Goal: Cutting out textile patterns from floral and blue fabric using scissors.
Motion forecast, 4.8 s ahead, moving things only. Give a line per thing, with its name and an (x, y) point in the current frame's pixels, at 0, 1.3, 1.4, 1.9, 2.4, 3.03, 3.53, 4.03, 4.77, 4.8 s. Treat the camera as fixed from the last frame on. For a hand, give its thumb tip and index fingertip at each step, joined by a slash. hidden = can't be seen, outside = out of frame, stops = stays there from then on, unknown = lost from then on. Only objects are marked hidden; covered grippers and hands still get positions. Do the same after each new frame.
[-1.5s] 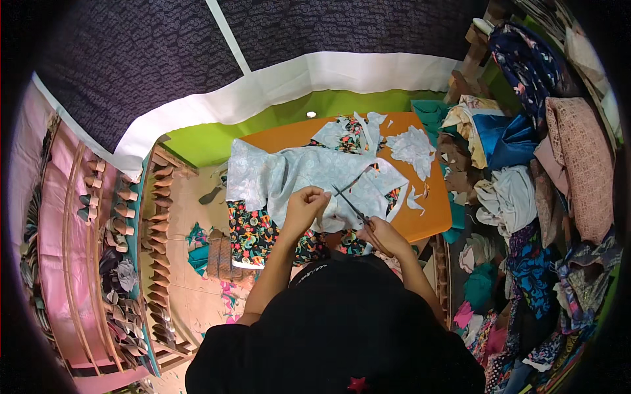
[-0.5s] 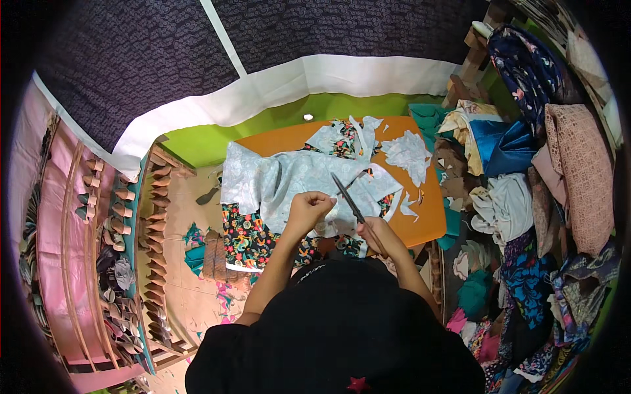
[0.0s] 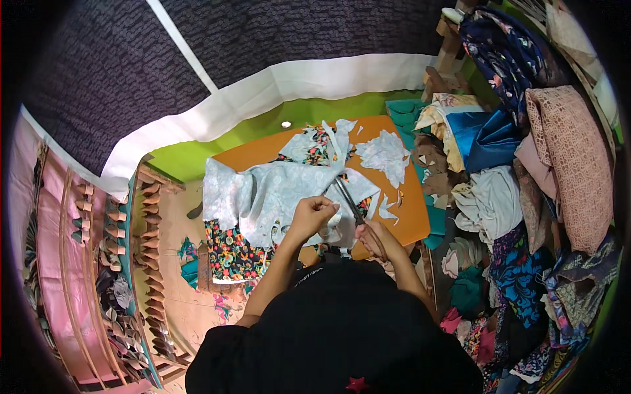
large dark metal scissors: (357, 215) (380, 220) (374, 217) (336, 223) (305, 204) (302, 241) (296, 213) (308, 210) (336, 202) (340, 206)
large floral fabric with pale blue reverse: (282, 201) (283, 199) (272, 204) (275, 211) (266, 212) (260, 213) (251, 214) (258, 213) stops
left hand: (335, 204)/(333, 211) (322, 171)/(323, 169) (300, 179)/(301, 177) (267, 238)/(258, 234) (261, 234)/(251, 229) (240, 214)/(245, 209) (228, 210)/(235, 206) (239, 229)/(254, 231) (237, 221)/(246, 218) (243, 226)/(248, 223)
right hand: (356, 228)/(359, 236) (372, 236)/(385, 241) (369, 231)/(382, 236) (331, 239)/(342, 244) (292, 221)/(309, 220) (307, 254)/(314, 256) (286, 217)/(288, 219) (297, 213)/(302, 214) (332, 208)/(334, 209) (334, 209)/(335, 211)

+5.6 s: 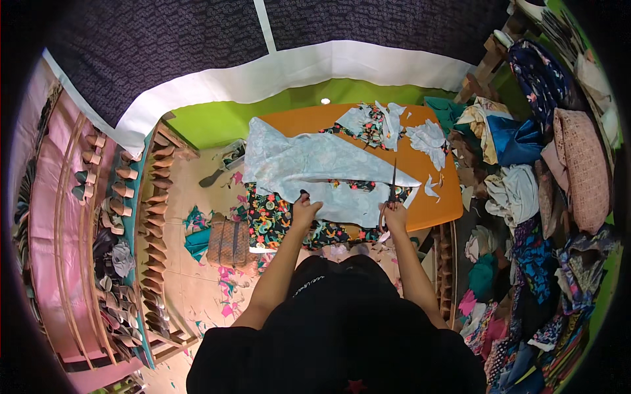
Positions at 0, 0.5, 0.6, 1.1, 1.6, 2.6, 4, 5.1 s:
large dark metal scissors: (392, 193) (395, 183) (380, 179) (380, 164) (436, 166) (359, 172) (382, 247) (382, 258)
large floral fabric with pale blue reverse: (320, 179) (314, 182) (311, 184) (306, 189) (315, 189) (313, 194) (322, 197) (322, 196)
left hand: (317, 205)/(309, 200) (321, 227)/(316, 230) (321, 227)/(316, 233) (311, 232)/(310, 235) (309, 230)/(309, 234) (334, 240)/(329, 239) (371, 248)/(363, 250) (371, 256)/(364, 252)
right hand: (378, 203)/(385, 207) (389, 187)/(381, 195) (371, 186)/(373, 190) (362, 174)/(369, 172) (418, 178)/(425, 175) (358, 183)/(366, 182) (388, 248)/(390, 264) (389, 254)/(394, 274)

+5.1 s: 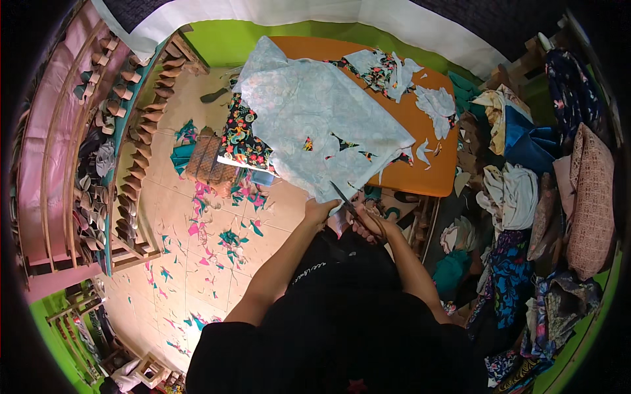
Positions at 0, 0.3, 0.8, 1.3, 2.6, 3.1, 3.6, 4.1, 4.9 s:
large dark metal scissors: (351, 207) (349, 208) (349, 210) (350, 207) (343, 211) (340, 210) (343, 209) (338, 209) (336, 210)
left hand: (340, 201)/(336, 196) (340, 203)/(335, 197) (337, 203)/(334, 197) (334, 202)/(328, 198) (335, 208)/(334, 205) (331, 210)/(329, 207) (322, 199)/(322, 199) (328, 202)/(325, 208) (327, 205)/(323, 210)
right hand: (359, 204)/(358, 229) (360, 205)/(354, 233) (357, 209)/(353, 235) (358, 207)/(349, 234) (351, 208)/(345, 234) (346, 212)/(349, 235) (352, 212)/(348, 237) (344, 211)/(338, 234) (343, 211)/(342, 235)

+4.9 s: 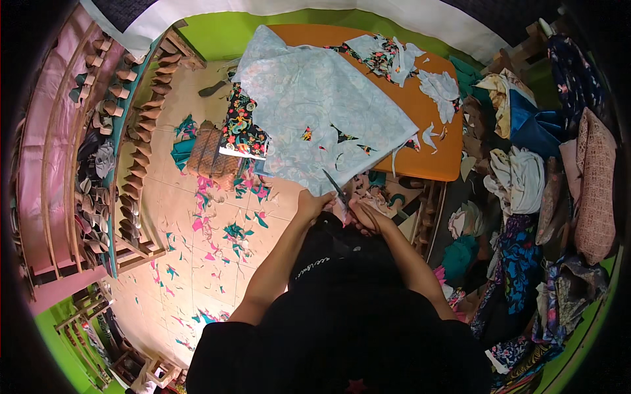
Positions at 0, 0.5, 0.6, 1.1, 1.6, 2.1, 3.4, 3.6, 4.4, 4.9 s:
left hand: (334, 192)/(330, 198) (334, 198)/(330, 200) (334, 199)/(331, 201) (336, 198)/(334, 198) (333, 194)/(331, 195) (334, 193)/(326, 186) (336, 197)/(327, 184) (336, 194)/(326, 182) (334, 186)/(325, 179) (337, 185)/(326, 176)

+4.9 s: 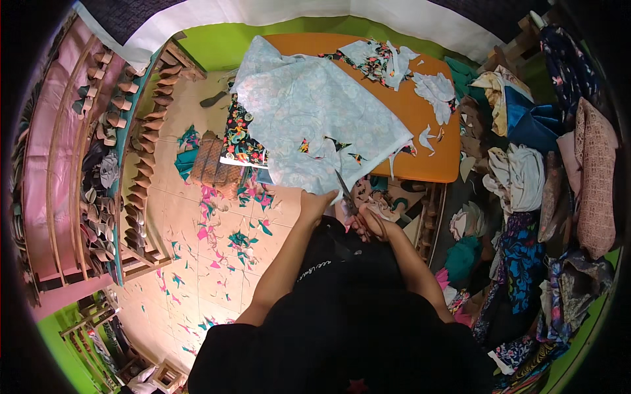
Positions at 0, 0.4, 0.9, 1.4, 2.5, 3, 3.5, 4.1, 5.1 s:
large dark metal scissors: (351, 203) (345, 203) (343, 204) (347, 201) (351, 199) (351, 195) (352, 198) (363, 206) (413, 172)
large floral fabric with pale blue reverse: (309, 120) (310, 121) (308, 122) (311, 123) (310, 120) (311, 120) (310, 123) (312, 123) (327, 101)
left hand: (336, 191)/(325, 182) (335, 201)/(327, 194) (333, 198)/(326, 193) (334, 196)/(333, 192) (339, 193)/(347, 194) (341, 193)/(346, 194) (340, 200)/(337, 191) (330, 187)/(327, 180) (314, 35)/(326, 36)
right hand: (361, 201)/(347, 226) (354, 199)/(341, 226) (353, 204)/(347, 229) (360, 197)/(339, 226) (362, 202)/(350, 221) (362, 198)/(348, 219) (361, 196)/(353, 224) (370, 224)/(376, 229) (400, 182)/(407, 186)

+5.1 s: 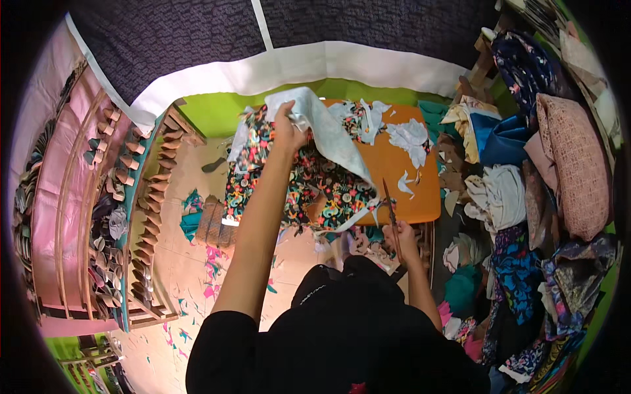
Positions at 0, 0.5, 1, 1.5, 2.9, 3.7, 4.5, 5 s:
large dark metal scissors: (392, 217) (355, 164) (330, 149) (352, 136) (306, 123) (391, 98) (387, 166) (336, 174)
large floral fabric with pale blue reverse: (306, 165) (297, 162) (284, 155) (292, 142) (272, 165) (308, 133) (309, 158) (308, 168)
left hand: (288, 108)/(298, 108) (304, 166)/(275, 165) (291, 139)/(289, 137) (312, 138)/(307, 141) (304, 216)/(299, 214) (304, 168)/(297, 162) (312, 204)/(304, 208) (317, 229)/(312, 227)
right hand: (381, 229)/(389, 231) (342, 175)/(359, 167) (320, 157)/(335, 156) (344, 144)/(351, 149) (301, 141)/(315, 131) (375, 117)/(382, 110) (376, 171)/(385, 174) (327, 186)/(341, 186)

